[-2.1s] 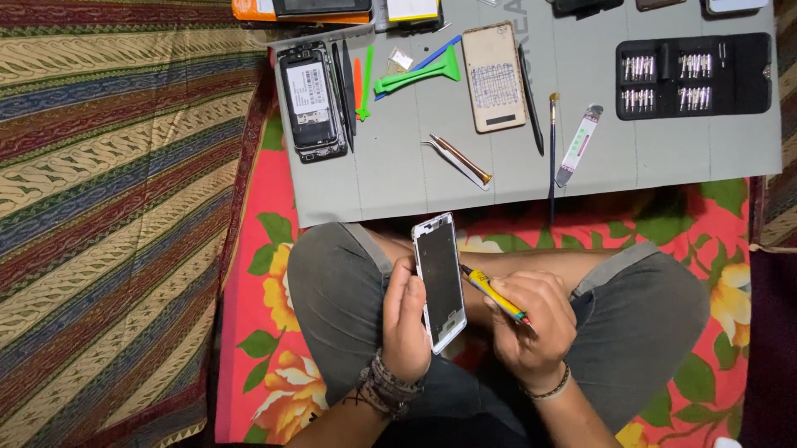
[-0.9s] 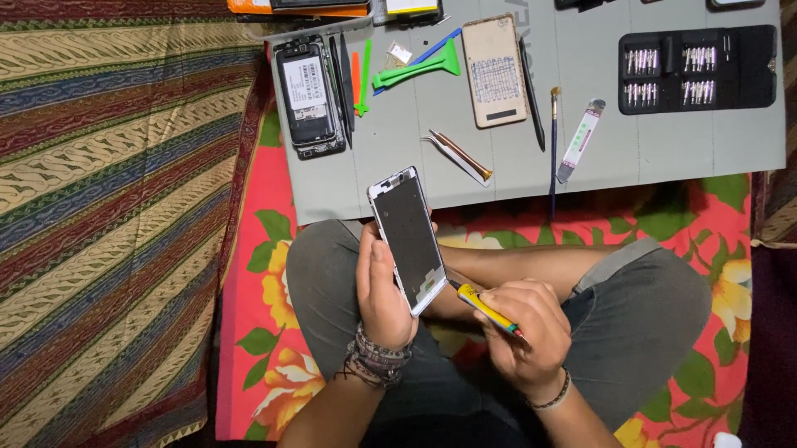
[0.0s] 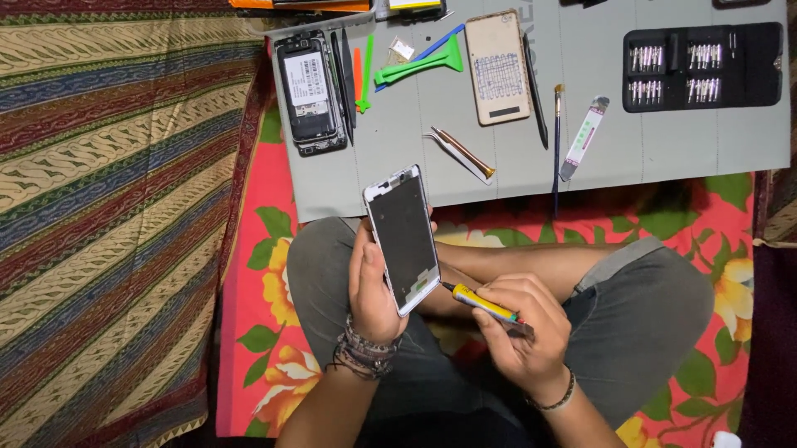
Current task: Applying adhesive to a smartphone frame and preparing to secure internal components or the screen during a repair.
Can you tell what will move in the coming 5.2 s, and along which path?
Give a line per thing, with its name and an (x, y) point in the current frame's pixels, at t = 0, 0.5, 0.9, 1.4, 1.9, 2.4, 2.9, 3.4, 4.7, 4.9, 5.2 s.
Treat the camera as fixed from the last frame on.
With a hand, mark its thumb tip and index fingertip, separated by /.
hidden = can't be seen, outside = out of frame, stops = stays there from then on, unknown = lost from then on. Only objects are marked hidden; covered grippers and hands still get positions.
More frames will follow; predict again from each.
white smartphone frame: (402, 239) (413, 246) (417, 249) (419, 250) (416, 248) (413, 249) (412, 251) (412, 254) (405, 253) (406, 255) (414, 255)
yellow adhesive tube: (487, 307) (489, 313) (496, 304) (486, 318) (475, 331) (474, 330) (479, 324) (487, 316) (499, 302) (493, 303) (467, 310)
left hand: (373, 245)/(395, 200) (386, 264)/(407, 214) (389, 270)/(410, 219) (391, 270)/(412, 222) (390, 269)/(410, 221) (386, 271)/(405, 220) (387, 272)/(403, 220) (384, 273)/(402, 219) (374, 271)/(394, 219) (376, 272)/(397, 220) (389, 271)/(404, 226)
right hand: (472, 311)/(481, 294) (473, 317)/(481, 300) (482, 307)/(488, 293) (470, 323)/(476, 308) (457, 334)/(460, 320) (455, 336)/(458, 319) (461, 328)/(463, 317) (472, 319)/(474, 310) (485, 304)/(488, 292) (478, 307)/(483, 293) (464, 322)/(463, 299)

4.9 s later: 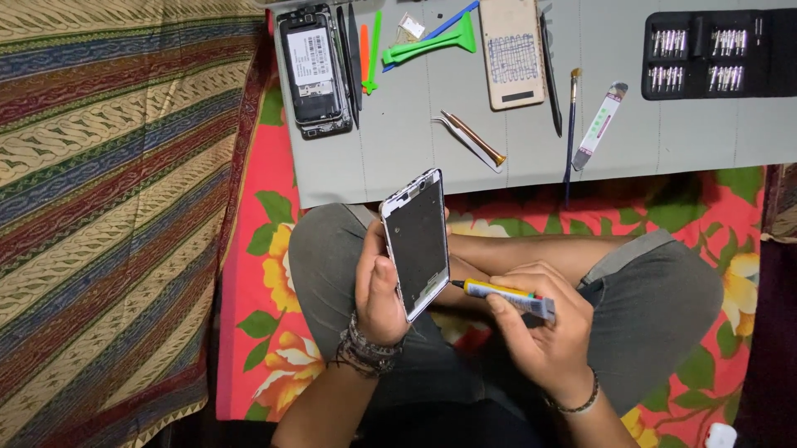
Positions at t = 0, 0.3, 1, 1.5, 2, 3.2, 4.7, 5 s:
white smartphone frame: (416, 244) (423, 245) (410, 230) (422, 233) (424, 235) (422, 234) (428, 239) (394, 209)
yellow adhesive tube: (504, 296) (478, 303) (505, 316) (471, 332) (471, 331) (471, 327) (555, 270) (544, 251)
left hand: (385, 262)/(406, 207) (397, 260)/(413, 214) (363, 227)/(417, 192) (375, 233)/(431, 196) (376, 232)/(432, 196) (378, 232)/(425, 193) (381, 221)/(440, 198) (351, 198)/(403, 170)
right hand: (489, 299)/(494, 285) (474, 314)/(474, 291) (494, 325)/(493, 305) (450, 336)/(460, 313) (451, 335)/(457, 312) (453, 336)/(457, 315) (572, 270)/(543, 259) (571, 259)/(542, 239)

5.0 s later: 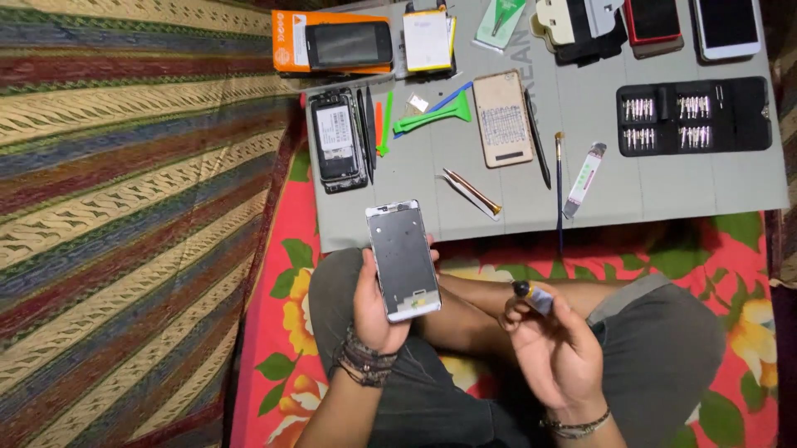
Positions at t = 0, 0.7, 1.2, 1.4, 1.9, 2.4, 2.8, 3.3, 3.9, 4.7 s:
white smartphone frame: (402, 260) (417, 198) (419, 185) (429, 192) stops
yellow adhesive tube: (536, 296) (547, 297) (543, 291) (542, 289) (533, 283) (531, 255) (486, 185) (439, 153) (440, 151) (452, 151)
left hand: (366, 251)/(409, 227) (384, 195)/(406, 184) (392, 193)/(399, 174) (406, 201)/(396, 176) (418, 213)/(394, 179) (410, 214)/(391, 176) (448, 222)/(436, 196) (457, 236)/(436, 203) stops
right hand: (560, 303)/(533, 285) (566, 305)/(546, 283) (561, 299)/(540, 276) (559, 296)/(538, 274) (550, 293)/(532, 271) (531, 269)/(535, 251) (485, 193)/(491, 176) (443, 160)/(442, 142) (450, 157)/(447, 144) (466, 156)/(458, 145)

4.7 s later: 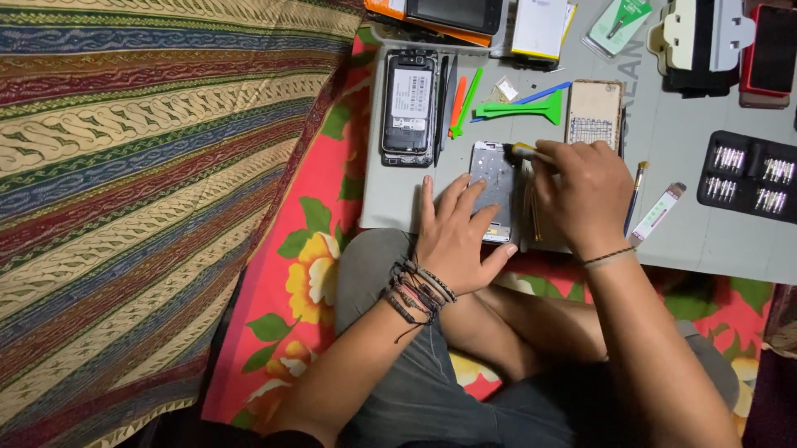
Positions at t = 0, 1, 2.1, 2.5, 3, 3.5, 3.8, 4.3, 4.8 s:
white smartphone frame: (493, 190) (493, 190) (493, 190) (493, 190) (502, 184) (504, 140) (496, 134) (488, 141) (496, 148)
yellow adhesive tube: (530, 153) (566, 167) (557, 291) (556, 292) (551, 291) (552, 292) (554, 291) (567, 290) (574, 285)
left hand: (514, 247)/(494, 208) (509, 246)/(497, 206) (449, 212)/(467, 187) (468, 248)/(467, 195) (480, 226)/(465, 186) (464, 163)/(454, 165) (450, 160)/(450, 147) (447, 175)/(434, 158) (443, 190)/(424, 163)
right hand: (544, 163)/(540, 148) (573, 177)/(576, 161) (564, 303)/(556, 285) (565, 306)/(556, 289) (562, 304)/(554, 289) (563, 305)/(554, 290) (566, 305)/(556, 289) (578, 303)/(568, 284) (579, 304)/(575, 285)

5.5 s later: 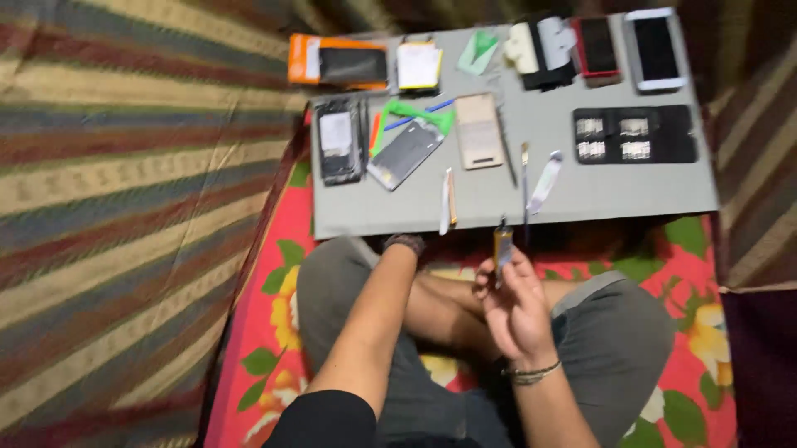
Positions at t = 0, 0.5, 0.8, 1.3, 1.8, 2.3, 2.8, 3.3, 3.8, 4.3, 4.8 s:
yellow adhesive tube: (502, 249) (514, 226) (534, 225) (533, 247) (493, 163) (463, 131) (451, 122) (464, 115) (478, 107) (483, 171) (495, 190)
small white tube cap: hidden hidden hidden (440, 212) (383, 146) (408, 143) (408, 144) (400, 145) (400, 144) (413, 171) (413, 188)
left hand: (443, 228)/(436, 221) (453, 247)/(443, 242) (450, 269)/(448, 267) (428, 220)/(430, 200) (385, 146)/(381, 137) (411, 147)/(414, 132) (409, 151)/(410, 133) (401, 152)/(403, 133) (402, 154)/(401, 134) (412, 174)/(411, 164) (410, 193)/(409, 184)
right hand: (509, 263)/(505, 247) (521, 245)/(512, 224) (541, 242)/(534, 219) (533, 265)/(537, 236) (489, 170)/(505, 155) (462, 136)/(462, 123) (462, 127)/(457, 116) (438, 112)/(441, 102) (478, 109)/(477, 99) (493, 170)/(485, 156) (507, 188)/(503, 176)

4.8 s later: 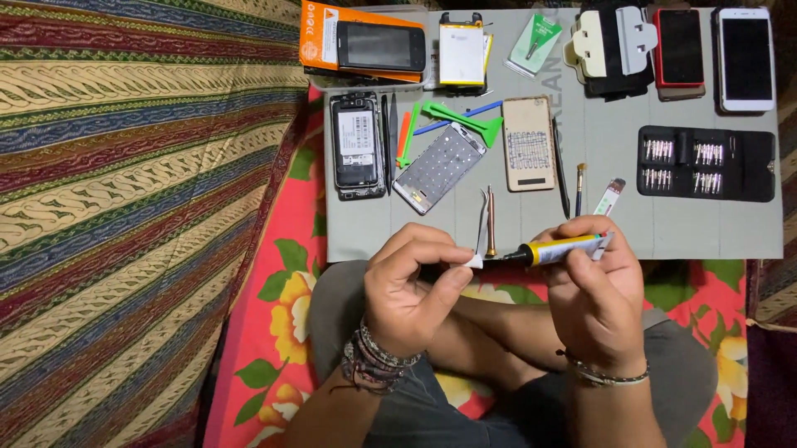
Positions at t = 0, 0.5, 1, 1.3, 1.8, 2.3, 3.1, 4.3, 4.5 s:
yellow adhesive tube: (560, 250) (558, 251) (557, 250) (557, 249) (556, 248) (554, 248) (553, 248) (511, 268) (510, 271)
right hand: (579, 254)/(570, 232) (576, 252)/(569, 232) (572, 253)/(566, 232) (571, 252)/(566, 230) (568, 253)/(564, 232) (568, 252)/(562, 230) (562, 263)/(567, 238) (516, 271)/(509, 253) (513, 277)/(507, 259)

